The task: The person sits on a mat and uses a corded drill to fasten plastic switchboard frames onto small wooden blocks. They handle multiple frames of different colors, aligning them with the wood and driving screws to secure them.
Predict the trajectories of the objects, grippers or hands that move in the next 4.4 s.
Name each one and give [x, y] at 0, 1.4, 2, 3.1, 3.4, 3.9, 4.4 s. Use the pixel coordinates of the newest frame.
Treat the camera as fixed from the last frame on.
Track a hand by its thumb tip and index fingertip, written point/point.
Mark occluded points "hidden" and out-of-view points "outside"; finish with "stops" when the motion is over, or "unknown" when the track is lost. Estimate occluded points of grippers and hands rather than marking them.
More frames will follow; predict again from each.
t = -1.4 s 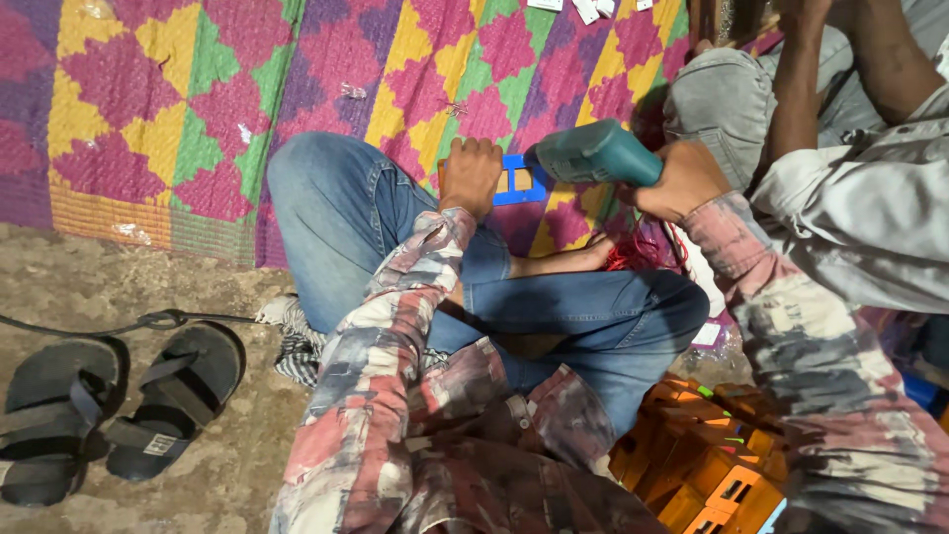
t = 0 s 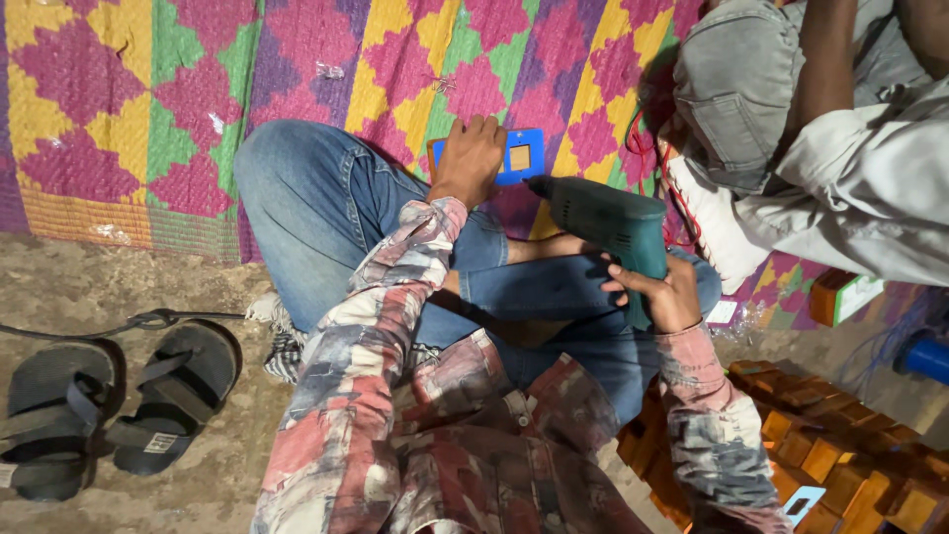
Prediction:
teal corded drill: [611, 221] [612, 216] [623, 210] [615, 213] [615, 212] [612, 211] [595, 207]
dark blue switchboard frame: [491, 157] [492, 156] [492, 163] [541, 145] stops
wooden box block: [432, 157] [433, 156] [434, 165] [545, 143] stops
left hand: [493, 190]/[499, 138] [493, 181]/[501, 139] [486, 179]/[498, 139] [499, 178]/[506, 129] [497, 178]/[506, 131] [494, 174]/[504, 130] [491, 147]/[507, 125]
right hand: [616, 267]/[612, 253] [617, 263]/[616, 260] [636, 256]/[626, 244] [616, 264]/[614, 247] stops

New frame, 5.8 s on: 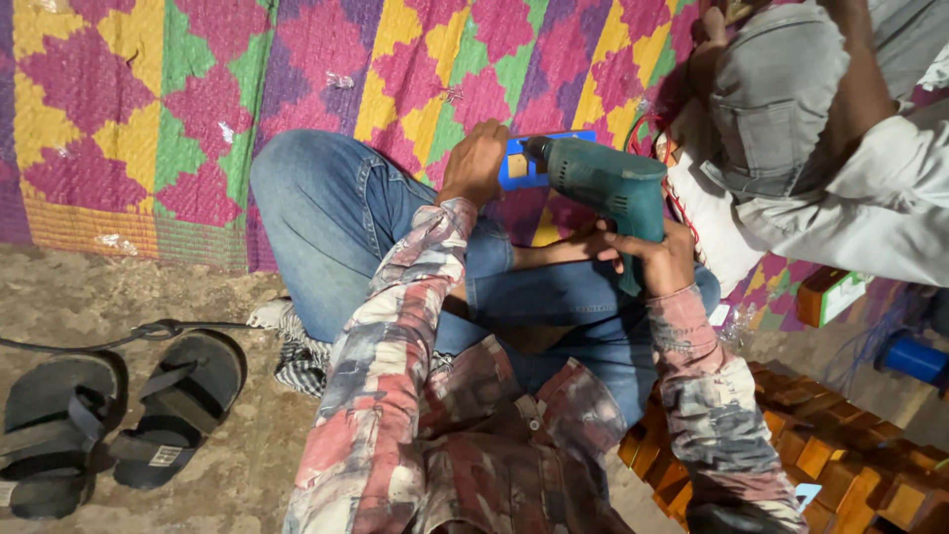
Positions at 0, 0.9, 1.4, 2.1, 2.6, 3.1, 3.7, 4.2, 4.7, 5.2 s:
teal corded drill: [612, 181] [600, 169] [610, 161] [698, 251] [676, 267] [653, 268] [665, 252] [677, 231] [669, 236] [662, 237]
dark blue switchboard frame: [534, 162] [528, 167] [529, 165] [528, 160] [526, 159] [508, 169] [504, 166] [516, 175] [504, 129] [424, 115]
wooden box block: [517, 166] [517, 169] [517, 166] [536, 155] [537, 154] [544, 147] stops
left hand: [497, 188]/[503, 144] [511, 163]/[507, 145] [506, 166]/[503, 146] [502, 189]/[497, 143] [500, 190]/[492, 144] [517, 182]/[514, 175] [505, 187]/[507, 179] [516, 188]/[515, 182] [490, 140]/[476, 141] [418, 126]/[421, 125]
right hand: [615, 236]/[612, 222] [616, 227]/[620, 226] [625, 221]/[620, 217] [681, 307]/[668, 290] [646, 323]/[639, 309] [617, 332]/[611, 318] [621, 319]/[614, 307] [628, 296]/[621, 284] stops

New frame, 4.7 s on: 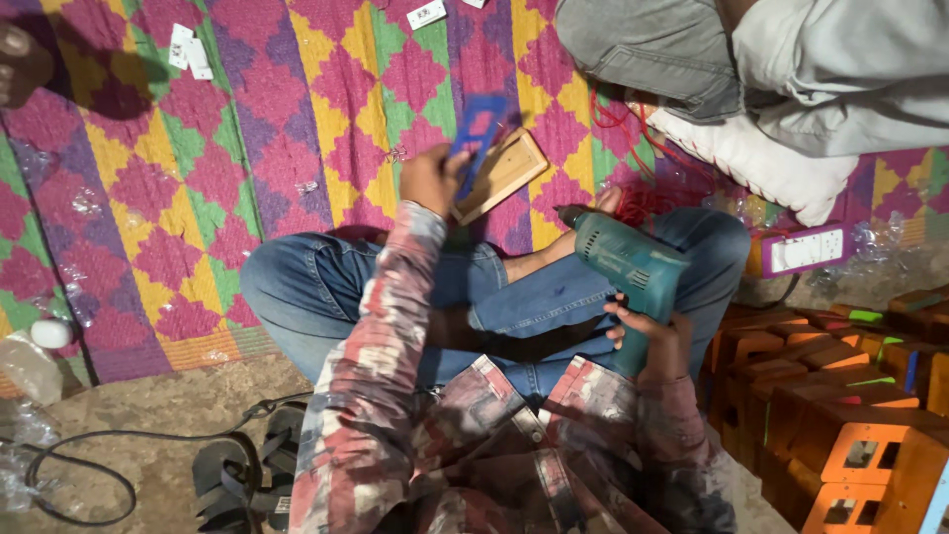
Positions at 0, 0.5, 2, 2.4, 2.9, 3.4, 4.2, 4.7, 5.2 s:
teal corded drill: [630, 263] [629, 260] [623, 149] stops
dark blue switchboard frame: [476, 142] [405, 142] [366, 144] [328, 207] [337, 206] [332, 206] [318, 87] [310, 81] [308, 101]
wooden box block: [500, 175] [500, 175] [529, 172] [492, 163] [488, 159] [496, 111] [346, 90] stops
left hand: [463, 159]/[451, 163] [401, 155]/[404, 153] [351, 165]/[362, 155] [315, 229]/[324, 217] [327, 228]/[336, 219] [314, 227]/[324, 214] [312, 91]/[303, 89] [325, 82]/[304, 79] [335, 99]/[252, 89]
right hand: [626, 311]/[623, 295] [628, 305]/[622, 289] [495, 226]/[502, 198] [464, 204]/[482, 195] [530, 188]/[521, 186] [529, 169]/[524, 150] [508, 227]/[506, 222] [546, 244]/[542, 239] [540, 253]/[537, 247]

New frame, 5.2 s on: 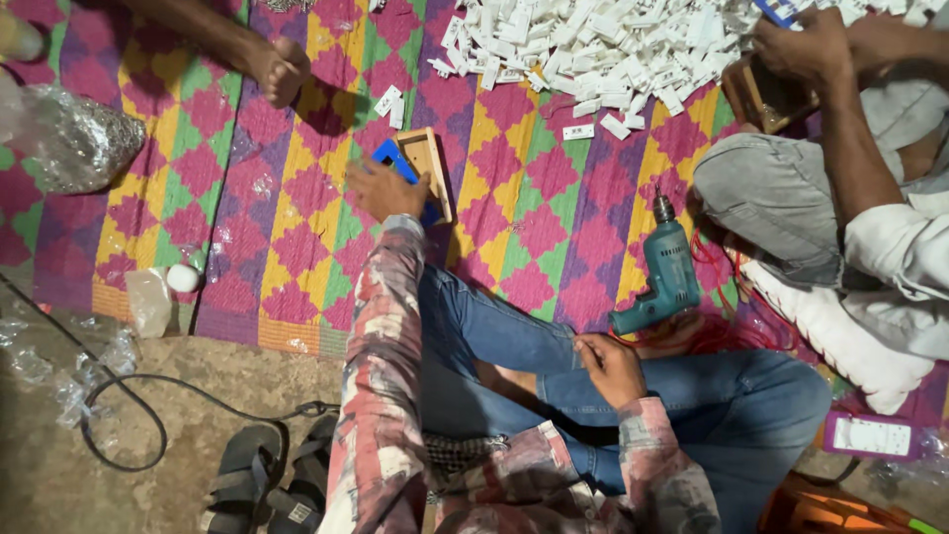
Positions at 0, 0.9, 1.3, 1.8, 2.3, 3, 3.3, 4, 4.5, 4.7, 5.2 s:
dark blue switchboard frame: [403, 178] [405, 177] [414, 169] [425, 177] [432, 187] [433, 184] [436, 172] [424, 77] outside outside outside
wooden box block: [426, 174] [426, 174] [426, 174] [426, 174] [426, 174] [426, 174] [439, 162] [426, 51] outside outside outside
left hand: [425, 180]/[363, 162] [436, 180]/[416, 161] [441, 190]/[383, 160] [460, 204]/[391, 178] [462, 197]/[402, 182] [457, 197]/[406, 191] [462, 180]/[403, 165] [450, 112]/[398, 84] [534, 27]/outside [539, 185]/[524, 176] [523, 254]/[502, 239]
right hand: [578, 349]/[576, 343] [578, 347]/[578, 340] [578, 345]/[576, 340] [578, 349]/[577, 344] [579, 352]/[579, 348] [578, 352]/[578, 348] [581, 335]/[580, 330] [590, 326]/[586, 321] [592, 323]/[590, 323] [584, 309]/[582, 307] [575, 305]/[576, 296]

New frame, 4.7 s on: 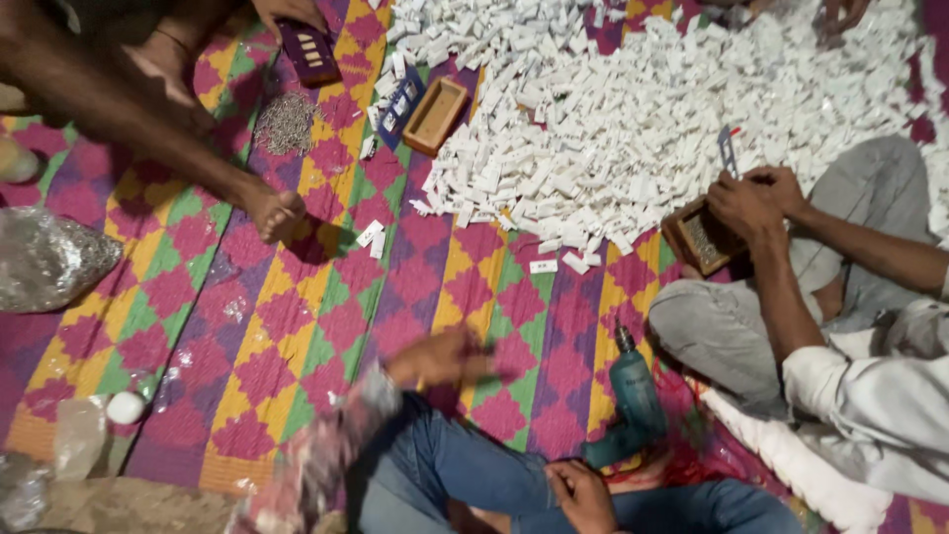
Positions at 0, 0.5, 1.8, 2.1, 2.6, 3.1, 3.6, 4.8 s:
teal corded drill: [635, 398] [635, 398] [635, 398] [635, 398] [635, 398] [583, 389] [610, 376] [567, 436]
light blue switchboard frame: hidden hidden outside [631, 429] [506, 388] [480, 400] [481, 398] [503, 391]
wooden box block: hidden hidden hidden [563, 412] [507, 390] [479, 402] [481, 399] [504, 394]
left hand: [492, 367]/[480, 349] [485, 420]/[464, 404] [473, 410]/[452, 395] [459, 411]/[440, 394] [445, 416]/[434, 397] [457, 420]/[456, 375] [447, 414]/[454, 379] [486, 430]/[482, 376]
right hand: [550, 474]/[548, 471] [541, 470]/[542, 458] outside [589, 476]/[595, 434] [535, 417]/[549, 405] [561, 421]/[595, 419] [590, 417]/[628, 408] [590, 476]/[584, 450]

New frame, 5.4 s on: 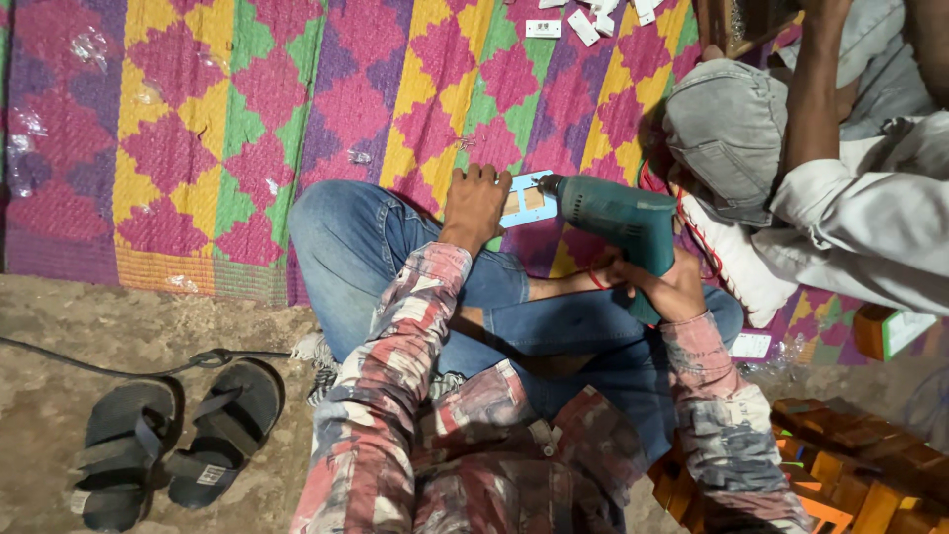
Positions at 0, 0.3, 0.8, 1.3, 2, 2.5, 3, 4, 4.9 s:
teal corded drill: [621, 218] [623, 216] [620, 214] [620, 211] [612, 192] [608, 181] [623, 189] [611, 186] [632, 194]
wooden box block: [513, 203] [514, 203] [513, 200] [514, 198] [515, 196] [517, 194] [519, 194] [458, 193] [451, 188]
left hand: [499, 230]/[502, 179] [499, 229]/[504, 177] [497, 225]/[504, 175] [498, 225]/[506, 174] [501, 225]/[504, 174] [502, 222]/[510, 172] [499, 206]/[506, 174] [505, 184]/[501, 170] [497, 185]/[494, 167]
right hand: [622, 266]/[622, 255] [620, 269]/[619, 256] [621, 267]/[620, 251] [620, 266]/[621, 249] [632, 244]/[637, 226] [632, 223]/[650, 209] [634, 234]/[647, 209] [649, 229]/[660, 203] [623, 240]/[620, 235]

